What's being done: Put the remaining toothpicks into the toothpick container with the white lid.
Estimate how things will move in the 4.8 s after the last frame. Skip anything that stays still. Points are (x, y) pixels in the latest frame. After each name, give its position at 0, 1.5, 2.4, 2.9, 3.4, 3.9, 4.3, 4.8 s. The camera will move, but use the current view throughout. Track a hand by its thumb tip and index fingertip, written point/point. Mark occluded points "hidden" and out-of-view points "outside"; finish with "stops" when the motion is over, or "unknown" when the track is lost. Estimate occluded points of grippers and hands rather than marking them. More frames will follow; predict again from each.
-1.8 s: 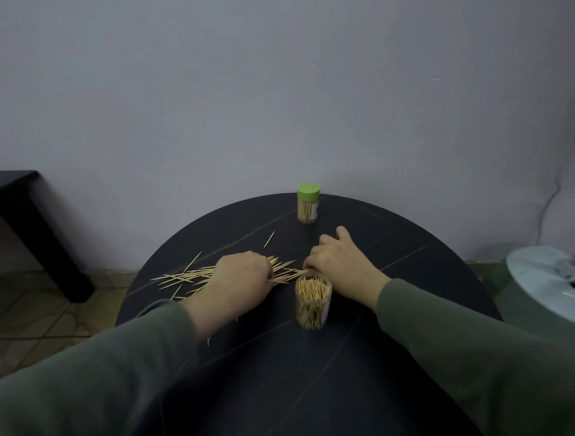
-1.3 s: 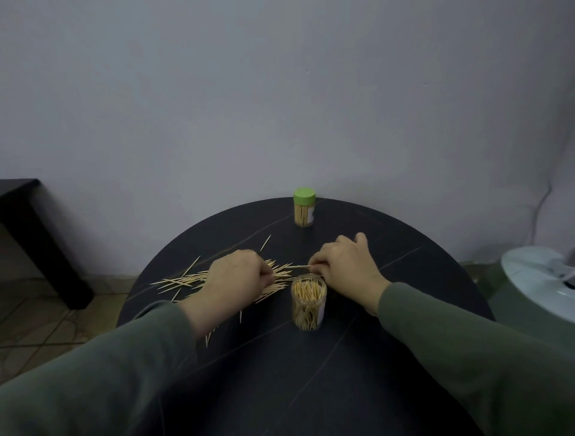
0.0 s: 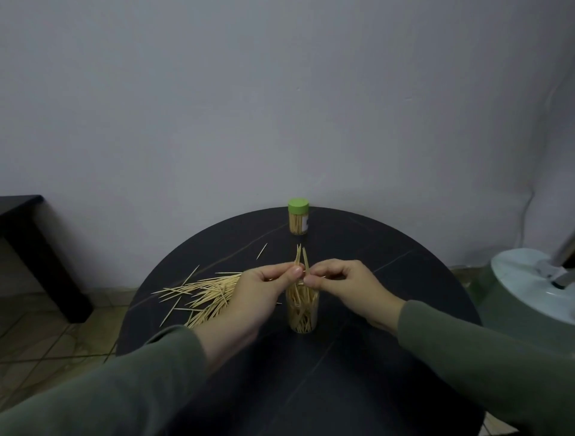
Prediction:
small bunch of toothpicks: hidden hidden hidden hidden hidden (275, 250) (289, 271) (283, 277)
small bunch of toothpicks: hidden hidden hidden hidden (316, 278) (303, 279) stops
left hand: (301, 269)/(305, 264) (303, 299)/(304, 293) (298, 310)/(305, 284) (299, 305)/(304, 293) (259, 258)/(254, 250) (270, 249)/(275, 247) (287, 274)/(291, 267) (289, 268)/(287, 267)
right hand: (306, 280)/(300, 276) (300, 312)/(293, 283) (301, 311)/(295, 282) (300, 311)/(295, 279) (309, 284)/(303, 256) (303, 278)/(303, 271) (304, 276)/(303, 272) (308, 274)/(308, 267)

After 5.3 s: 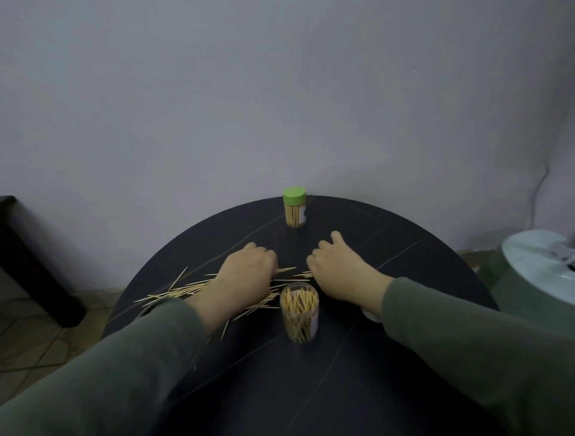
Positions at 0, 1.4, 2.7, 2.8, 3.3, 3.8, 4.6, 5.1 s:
pile of loose toothpicks: (198, 290) (198, 290) (198, 290) (198, 290) (198, 290) (198, 290) (180, 316) (196, 304)
small bunch of toothpicks: (281, 271) (293, 286) hidden hidden hidden hidden hidden hidden
left hand: (276, 268)/(278, 258) (295, 292)/(296, 288) (322, 321)/(323, 261) (325, 320)/(328, 270) (292, 313)/(301, 288) (302, 326)/(310, 286) (168, 282)/(167, 266) (172, 303)/(176, 283)
right hand: (314, 274)/(312, 258) (295, 286)/(295, 284) (302, 323)/(293, 288) (304, 323)/(292, 291) (300, 327)/(290, 297) (303, 326)/(292, 295) (187, 352)/(151, 336) (165, 352)/(160, 338)

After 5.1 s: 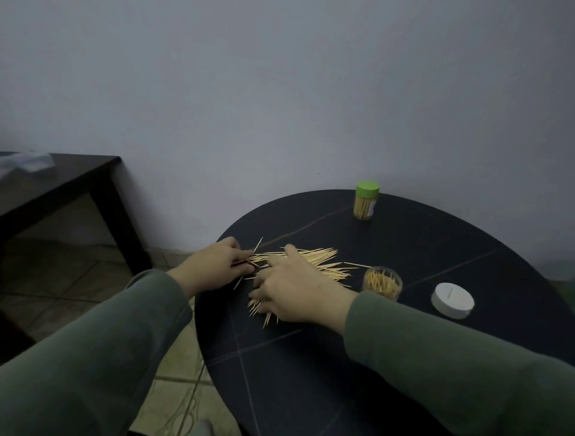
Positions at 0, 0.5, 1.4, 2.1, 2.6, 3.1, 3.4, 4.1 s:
pile of loose toothpicks: (283, 268) (294, 270) (292, 271) (300, 268) (310, 270) (315, 271) (331, 264) (353, 258)
left hand: (253, 266)/(255, 250) (278, 263)/(286, 253) (268, 258)/(274, 242) (255, 285)/(260, 256) (293, 273)/(292, 263) (310, 310)/(292, 254) (313, 292)/(295, 260) (326, 272)/(316, 253)
right hand: (254, 302)/(246, 292) (299, 271)/(305, 274) (307, 291)/(292, 284) (327, 305)/(315, 293) (312, 288)/(320, 269) (329, 283)/(320, 262) (326, 264)/(322, 240) (348, 284)/(322, 253)

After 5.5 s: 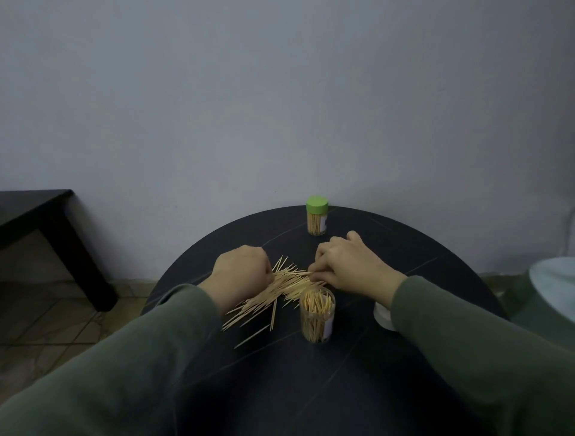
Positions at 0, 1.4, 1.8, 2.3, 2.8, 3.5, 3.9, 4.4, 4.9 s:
small bunch of toothpicks: (272, 274) (304, 252) (311, 253) (307, 278) (313, 286) hidden hidden hidden hidden
small bunch of toothpicks: (304, 274) (336, 249) (333, 253) (324, 276) (327, 281) hidden hidden hidden hidden
left hand: (276, 269)/(270, 273) (306, 251)/(312, 257) (311, 249)/(321, 249) (313, 283)/(317, 282) (320, 286)/(323, 283) (322, 291)/(323, 266) (325, 311)/(337, 281) (311, 331)/(324, 286) (319, 336)/(332, 278)
right hand: (308, 273)/(302, 265) (331, 251)/(324, 244) (326, 258)/(317, 250) (316, 283)/(309, 274) (322, 282)/(315, 277) (319, 307)/(311, 282) (305, 330)/(302, 296) (307, 327)/(304, 292) (310, 327)/(304, 296)

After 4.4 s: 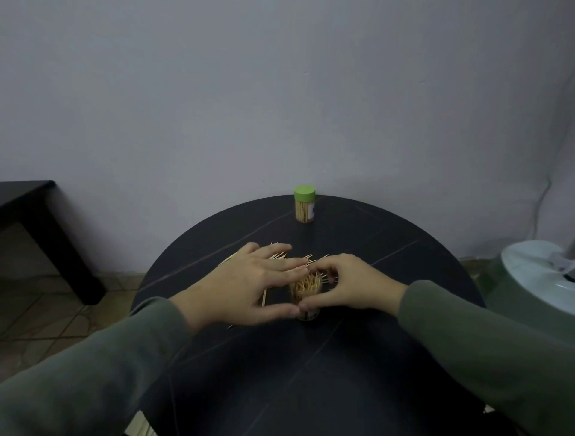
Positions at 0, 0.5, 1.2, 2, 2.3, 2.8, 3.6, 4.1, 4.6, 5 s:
small bunch of toothpicks: hidden hidden hidden hidden hidden hidden (270, 270) (263, 272) (270, 260) (285, 234)
small bunch of toothpicks: hidden hidden hidden hidden hidden hidden (303, 264) (306, 266) (308, 253) (314, 236)
left hand: (300, 307)/(312, 267) (308, 311)/(319, 259) (305, 293)/(303, 272) (252, 313)/(239, 306) (250, 313)/(245, 310) (270, 281)/(262, 267) (267, 269)/(264, 272) (261, 266)/(259, 269) (272, 257)/(271, 258) (290, 241)/(296, 238)
right hand: (296, 303)/(293, 274) (299, 304)/(294, 277) (299, 304)/(294, 277) (338, 286)/(335, 279) (331, 282)/(328, 280) (311, 269)/(306, 267) (307, 266)/(301, 267) (310, 262)/(305, 255) (310, 259)/(306, 254) (311, 243)/(305, 239)

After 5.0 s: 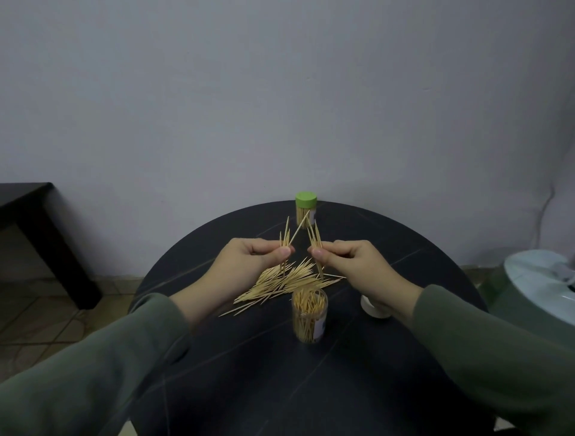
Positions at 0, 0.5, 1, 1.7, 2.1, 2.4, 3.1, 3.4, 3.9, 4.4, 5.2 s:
small bunch of toothpicks: (287, 243) (300, 258) (307, 287) (301, 289) (303, 285) hidden hidden hidden hidden hidden hidden
small bunch of toothpicks: (315, 245) (316, 251) (316, 260) (311, 280) (311, 297) hidden hidden hidden hidden hidden hidden
left hand: (291, 249)/(297, 247) (303, 260)/(309, 257) (316, 285)/(322, 283) (308, 293)/(303, 290) (311, 272)/(316, 265) (315, 279)/(322, 276) (319, 333)/(331, 272) (315, 305)/(317, 285) (315, 310)/(323, 277) (312, 320)/(322, 276) (313, 309)/(321, 286)
right hand: (313, 252)/(306, 247) (313, 255)/(300, 250) (317, 270)/(305, 263) (309, 289)/(301, 284) (307, 298)/(299, 288) (314, 323)/(298, 284) (315, 316)/(307, 291) (312, 313)/(305, 286) (315, 313)/(305, 284) (314, 313)/(306, 284) (314, 318)/(305, 286)

